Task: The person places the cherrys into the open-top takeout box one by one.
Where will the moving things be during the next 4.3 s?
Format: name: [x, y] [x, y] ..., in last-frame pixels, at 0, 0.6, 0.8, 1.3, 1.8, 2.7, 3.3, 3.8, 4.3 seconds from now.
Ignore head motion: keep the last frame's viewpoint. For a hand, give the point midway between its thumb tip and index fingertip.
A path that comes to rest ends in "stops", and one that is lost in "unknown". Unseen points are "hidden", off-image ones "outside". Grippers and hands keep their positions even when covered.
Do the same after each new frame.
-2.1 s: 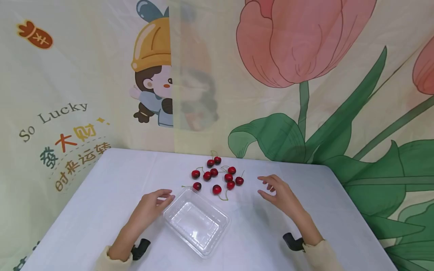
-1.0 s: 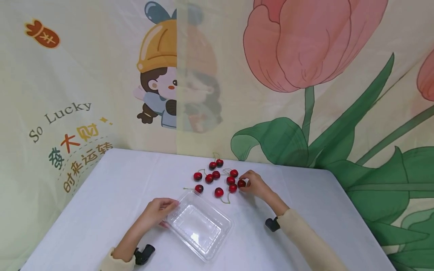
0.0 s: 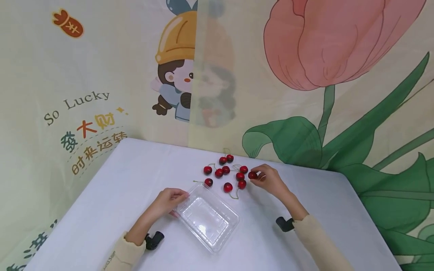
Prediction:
red cherry: [252, 175] [237, 182] [231, 190] [216, 219] [210, 232] [212, 236] stops
right hand: [250, 178] [234, 186] [228, 195] [212, 224] [206, 238] [206, 239] [220, 203] [240, 185] [241, 185]

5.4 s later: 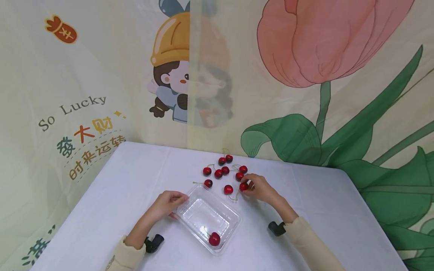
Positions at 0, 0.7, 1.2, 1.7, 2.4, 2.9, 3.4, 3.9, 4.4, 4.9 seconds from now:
pair of red cherries with linked stems: [236, 188] [236, 184] [225, 190] [215, 199] [204, 218] [206, 225] stops
right hand: [241, 189] [241, 184] [233, 189] [222, 197] [210, 216] [209, 227] [208, 231] [209, 226] [216, 207] [235, 181]

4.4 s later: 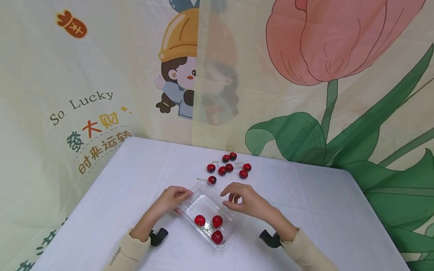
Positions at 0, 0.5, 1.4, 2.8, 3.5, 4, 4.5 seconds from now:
pair of red cherries with linked stems: [245, 171] [245, 171] [245, 171] [251, 166] [247, 162] [240, 173] [228, 189]
right hand: [221, 203] [239, 178] [246, 164] [253, 161] [250, 157] [244, 169] [230, 186]

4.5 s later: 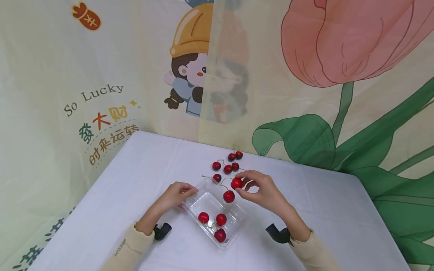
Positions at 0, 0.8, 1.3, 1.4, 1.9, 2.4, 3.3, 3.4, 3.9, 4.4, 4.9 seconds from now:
pair of red cherries with linked stems: [233, 190] [216, 209] stops
right hand: [235, 186] [214, 205] [211, 209] [210, 209] [206, 211] [207, 211] [227, 183] [231, 178] [237, 170] [235, 168] [233, 169]

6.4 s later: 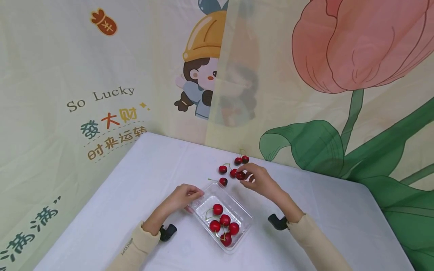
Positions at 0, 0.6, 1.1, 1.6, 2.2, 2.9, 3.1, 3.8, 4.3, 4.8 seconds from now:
dark red cherry: [241, 175] [223, 191] [211, 208] [206, 215] stops
right hand: [237, 178] [219, 197] [208, 215] [203, 220] [203, 222] [206, 217] [209, 210] [225, 184] [223, 184] [222, 187]

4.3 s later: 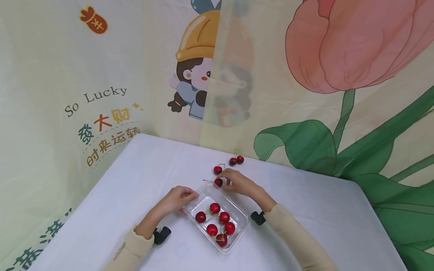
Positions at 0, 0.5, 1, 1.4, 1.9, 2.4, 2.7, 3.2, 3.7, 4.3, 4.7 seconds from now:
dark red cherry: [218, 183] [220, 183] [222, 187] [220, 184] [221, 185] [222, 186] [227, 184] [229, 182] [220, 200] [213, 218] [212, 218]
right hand: [218, 185] [217, 187] [222, 185] [218, 188] [216, 191] [220, 191] [225, 188] [227, 187] [220, 203] [210, 221] [208, 223]

